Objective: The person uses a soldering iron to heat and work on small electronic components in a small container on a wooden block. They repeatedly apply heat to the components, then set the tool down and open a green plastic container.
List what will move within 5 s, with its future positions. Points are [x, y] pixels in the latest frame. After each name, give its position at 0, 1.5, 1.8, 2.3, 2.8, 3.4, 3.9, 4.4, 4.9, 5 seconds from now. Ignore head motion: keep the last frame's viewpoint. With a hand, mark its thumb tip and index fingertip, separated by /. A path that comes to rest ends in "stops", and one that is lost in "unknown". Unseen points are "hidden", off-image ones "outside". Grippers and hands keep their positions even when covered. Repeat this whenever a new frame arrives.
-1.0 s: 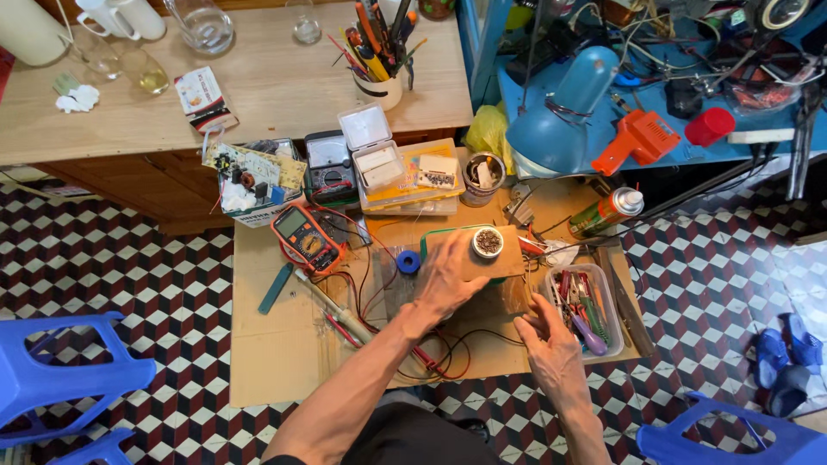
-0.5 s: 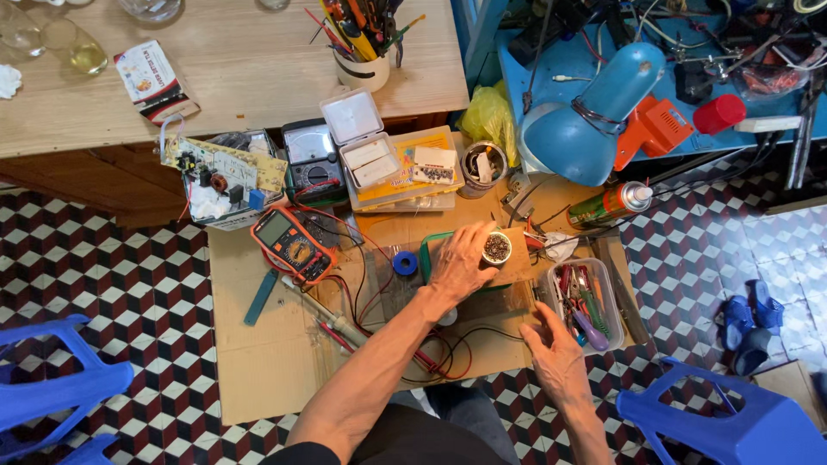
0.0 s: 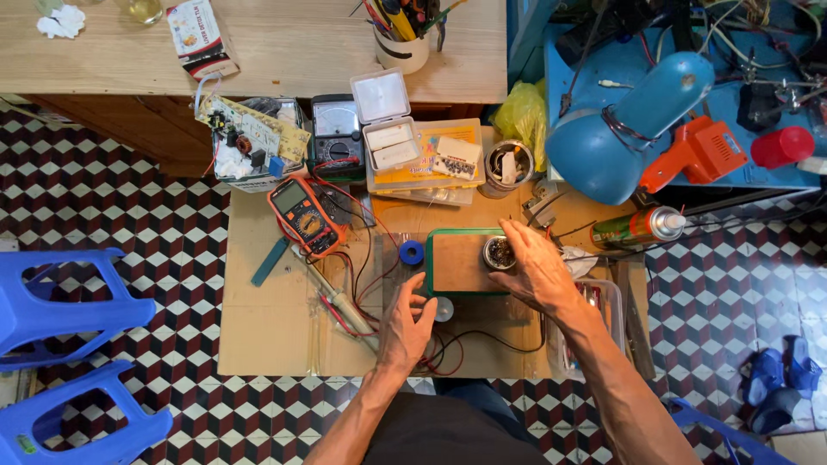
flat wooden block: [468, 264] [468, 264] [493, 249] [493, 251] [456, 327] [407, 291] stops
small white plastic bottle: [442, 309] [442, 309] [442, 309] [396, 307] [303, 305] [281, 299] stops
green-lidded plastic container: [430, 260] [430, 260] [430, 260] [430, 260] [430, 260] [430, 260] [468, 250] [473, 269] [381, 339] [363, 350]
left hand: [434, 303]/[420, 276] [407, 275]/[394, 263] [455, 324]/[433, 291] [403, 311]/[385, 299] [318, 303]/[299, 298] [303, 328]/[279, 324] [445, 284]/[432, 292] [463, 270]/[437, 271] [366, 334]/[356, 325] [348, 343]/[341, 335]
right hand: [495, 278]/[506, 220] [558, 241]/[563, 228] [525, 249]/[527, 247] [552, 254]/[550, 248] [518, 335]/[520, 340] [488, 309]/[493, 310] [477, 235]/[492, 220] [505, 263]/[511, 260] [422, 265]/[410, 242] [414, 259]/[403, 237]

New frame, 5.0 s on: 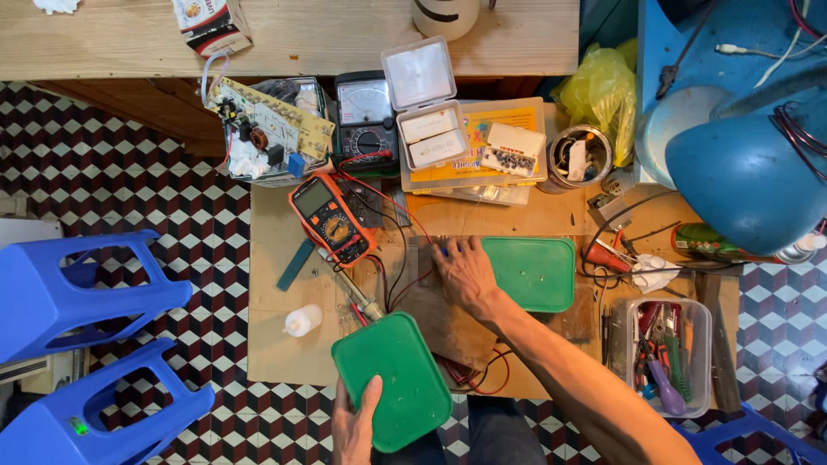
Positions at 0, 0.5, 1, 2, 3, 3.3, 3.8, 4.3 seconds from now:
flat wooden block: [450, 327] [450, 327] [450, 327] [450, 327] [377, 319] [373, 306] [384, 310] [384, 310]
green-lidded plastic container: [392, 381] [388, 375] [389, 365] [411, 303] [458, 268] [455, 275] [465, 279] [475, 283]
green-lidded plastic container: [526, 274] [526, 274] [526, 274] [535, 306] [552, 303] [552, 303] [561, 295] [554, 288]
blue solder spool: [442, 253] [466, 194] [430, 125] [432, 109] stops
left hand: [375, 377]/[367, 358] [371, 375]/[367, 349] [375, 365]/[358, 333] [397, 296]/[380, 275] [443, 260]/[426, 240] [442, 267]/[424, 251] [461, 303]/[436, 260] [459, 296]/[431, 255]
right hand: [450, 268]/[437, 241] [463, 210]/[466, 170] [421, 138]/[417, 96] [542, 311]/[581, 314] [381, 359]/[431, 319] [392, 363]/[417, 338] [597, 321]/[608, 315] [579, 318]/[575, 312]

